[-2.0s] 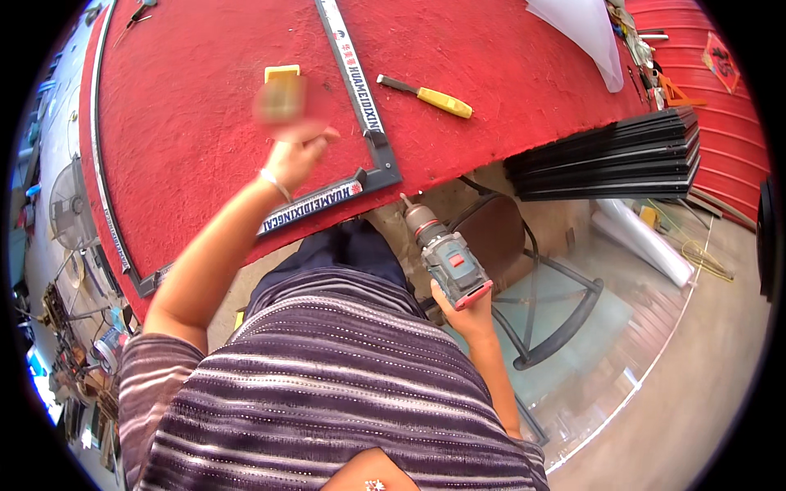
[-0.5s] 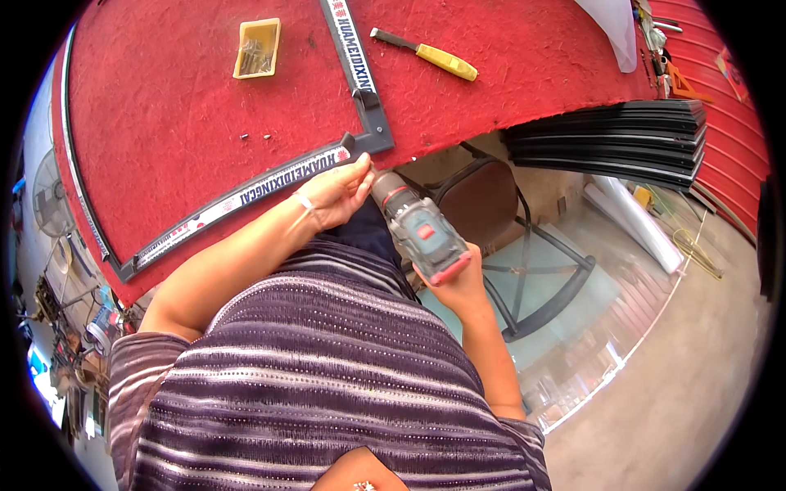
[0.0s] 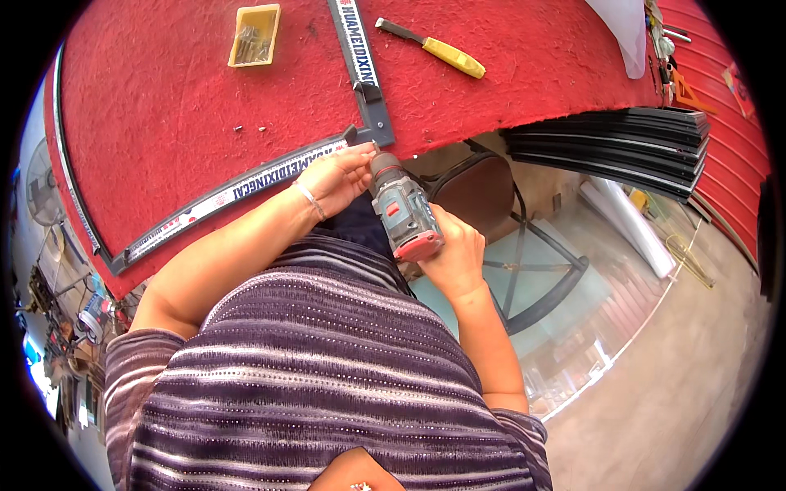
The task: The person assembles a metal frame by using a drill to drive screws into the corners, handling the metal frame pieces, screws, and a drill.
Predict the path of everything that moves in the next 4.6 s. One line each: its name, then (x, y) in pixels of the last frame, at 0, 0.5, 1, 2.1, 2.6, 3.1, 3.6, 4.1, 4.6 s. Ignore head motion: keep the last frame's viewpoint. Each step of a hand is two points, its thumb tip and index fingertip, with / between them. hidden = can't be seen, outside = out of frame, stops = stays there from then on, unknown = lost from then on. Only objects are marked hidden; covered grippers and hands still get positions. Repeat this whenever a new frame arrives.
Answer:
gray and red cordless drill: (404, 214) (406, 209) (419, 189) (424, 189) (421, 188) (419, 170) (151, 144) (144, 150) (144, 150)
yellow-handled chisel: (434, 47) (434, 47) (434, 47) (434, 47) (434, 47) (434, 47) (434, 47) (434, 47) (315, 106)
left hand: (368, 149)/(375, 143) (369, 150)/(376, 144) (355, 161)/(359, 131) (366, 162)/(397, 118) (367, 164)/(398, 120) (369, 161)/(402, 108) (157, 222)/(143, 207) (230, 286)/(219, 281) (159, 284)/(154, 280)
right hand: (411, 236)/(424, 206) (410, 234)/(425, 206) (426, 216)/(439, 204) (446, 213)/(459, 189) (448, 203)/(460, 181) (445, 187)/(456, 173) (206, 133)/(195, 110) (399, 26)/(405, 8) (452, 34)/(459, 25)

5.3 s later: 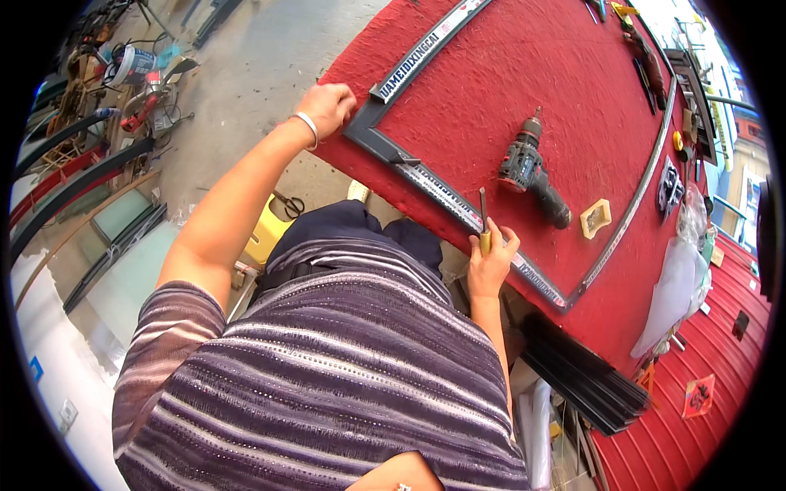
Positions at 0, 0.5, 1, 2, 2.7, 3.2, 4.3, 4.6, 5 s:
yellow-handled chisel: (485, 228) (495, 261) (502, 259) (452, 167) (265, 122) (269, 120) (320, 235) (323, 239) (492, 128)
rectangular metal frame with printed tape: (462, 211) (468, 249) (479, 252) (482, 244) (443, 238) (442, 242) (368, 193) (374, 199) (437, 257)
left hand: (354, 96)/(351, 94) (419, 134)/(403, 103) (425, 137)/(413, 105) (404, 209)/(403, 226) (360, 187)/(371, 199) (357, 198)/(369, 208) (365, 102)/(350, 78) (377, 106)/(369, 74) (373, 108)/(363, 78)
right hand: (474, 235)/(491, 217) (487, 269)/(503, 254) (493, 268)/(507, 252) (447, 159)/(441, 150) (256, 121)/(249, 121) (256, 118)/(251, 119) (321, 238)/(312, 231) (323, 232)/(318, 226) (484, 146)/(473, 123)

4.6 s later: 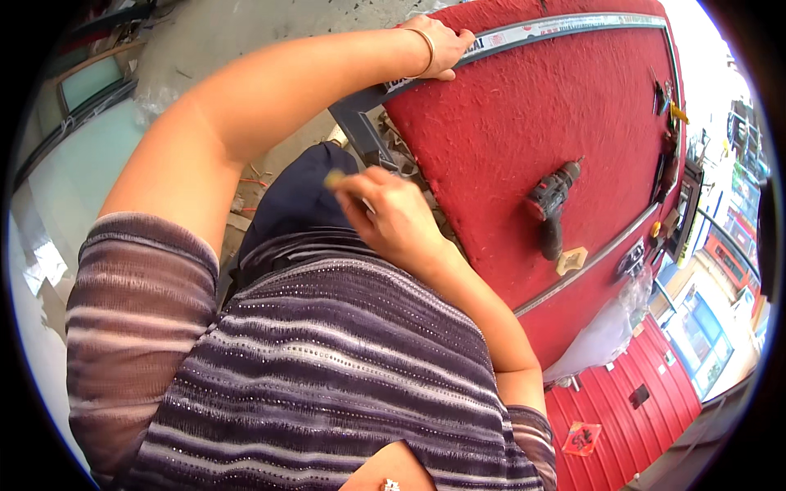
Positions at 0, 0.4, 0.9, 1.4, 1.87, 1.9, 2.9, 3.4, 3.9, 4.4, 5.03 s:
yellow-handled chisel: (346, 188) (556, 156) stops
rectangular metal frame with printed tape: (375, 150) (422, 233) (415, 224) (410, 222) (413, 219) (415, 219) (457, 211) (451, 208) (453, 206) (463, 216) (463, 212)
left hand: (448, 68)/(457, 34) (444, 67)/(450, 34) (504, 54)/(497, 15) (500, 47)/(491, 18) (502, 47)/(493, 20) (506, 47)/(496, 19) (544, 53)/(537, 26) (542, 57)/(536, 25) (532, 55)/(528, 23) (487, 70)/(497, 31) (491, 72)/(500, 36)
right hand: (354, 181)/(350, 173) (543, 168)/(549, 146) (406, 226)/(435, 208) (418, 230)/(421, 228) (420, 231)/(425, 225) (421, 231)/(428, 224) (438, 209)/(467, 211) (437, 210)/(468, 213) (442, 208)/(469, 208) (410, 148)/(435, 130) (410, 147)/(432, 130)

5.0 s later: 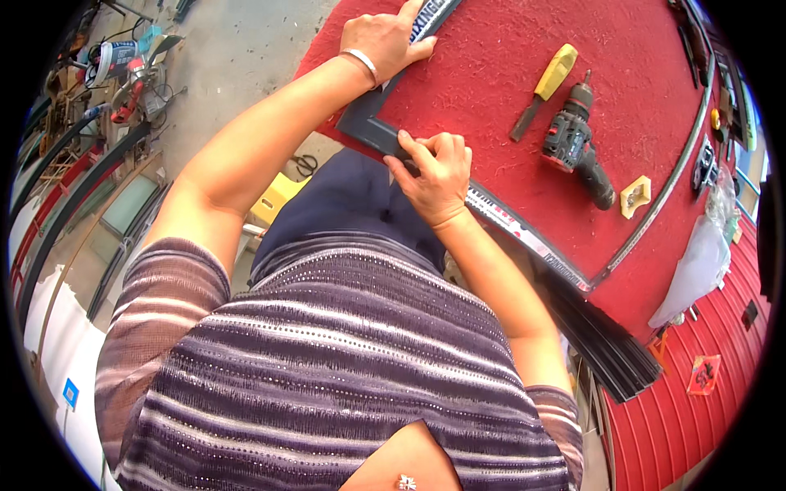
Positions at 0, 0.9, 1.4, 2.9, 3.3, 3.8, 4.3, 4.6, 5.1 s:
gray and red cordless drill: (574, 144) (574, 144) (574, 144) (574, 144) (556, 96) (584, 110) (596, 121) (597, 118) (601, 129)
rectangular metal frame with printed tape: (479, 200) (491, 213) (500, 223) stops
left hand: (433, 39)/outside (437, 47)/(422, 2) (377, 16)/outside (517, 177)/(519, 166) (632, 209)/(634, 201) (614, 176)/(616, 176) (620, 181)/(623, 180) (626, 181)/(629, 177) (631, 177)/(629, 171)
right hand: (393, 160)/(402, 135) (409, 159)/(415, 148) (593, 259)/(591, 257) (591, 169)/(593, 162) (552, 114)/(566, 100) (562, 126)/(573, 110) (578, 138)/(584, 106) (577, 133)/(585, 108) (578, 145)/(590, 123)

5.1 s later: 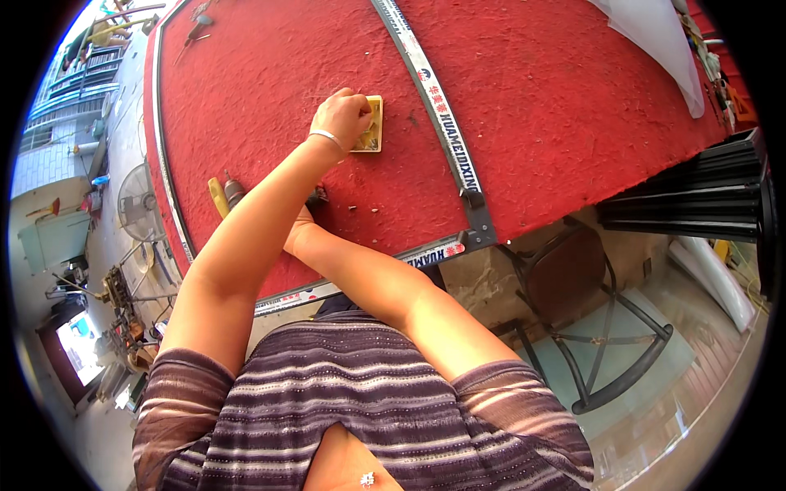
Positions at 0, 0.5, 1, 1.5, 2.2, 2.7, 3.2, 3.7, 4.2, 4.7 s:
gray and red cordless drill: (239, 196) (244, 205) (288, 205) (247, 214) (236, 331) (211, 322) (206, 326) (199, 322) stops
rectangular metal frame with printed tape: (325, 291) (325, 291) (325, 291) (325, 291) (325, 291) (325, 291) (324, 263) (320, 266) (317, 267) (316, 255)
small metal screw: hidden hidden hidden hidden (245, 328) (227, 303) (226, 311) (222, 309) (223, 311) hidden
left hand: (366, 111)/(362, 110) (371, 114)/(367, 111) (254, 174)/(249, 170) (224, 279)/(221, 274) (237, 326)/(245, 323) (209, 307)/(217, 297) (210, 228)/(195, 222) stops
right hand: (256, 215)/(249, 192) (253, 219)/(252, 208) (290, 198)/(281, 178) (290, 203)/(274, 177) (288, 332)/(275, 315) (261, 314)/(249, 301) (244, 308)/(233, 297) (229, 301)/(223, 290) (224, 297)/(219, 288) (221, 302)/(218, 291)

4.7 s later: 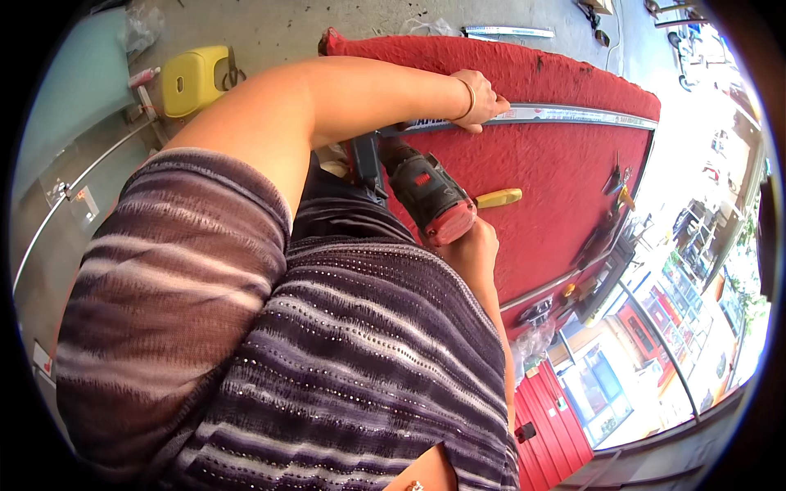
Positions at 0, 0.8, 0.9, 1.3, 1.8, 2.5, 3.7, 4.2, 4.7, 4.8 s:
gray and red cordless drill: (429, 195) (431, 188) (431, 187) (433, 186) (425, 182) (422, 186) (498, 224) (477, 268) (481, 254) (477, 257)
rectangular metal frame with printed tape: (372, 182) (377, 183) (376, 183) (376, 182) (374, 181) (371, 181) (380, 203) (399, 243) stops
small metal screw: (431, 166) (431, 166) (431, 166) (431, 166) (431, 166) (431, 166) (431, 166) (446, 165) (469, 164) (463, 168)
right hand: (430, 220)/(438, 202) (429, 216)/(441, 206) (429, 215)/(441, 205) (428, 214)/(444, 204) (438, 199)/(455, 191) (444, 193)/(457, 181) (479, 250)/(490, 229) (457, 281)/(466, 271) (450, 262)/(464, 252) (448, 264)/(461, 254)

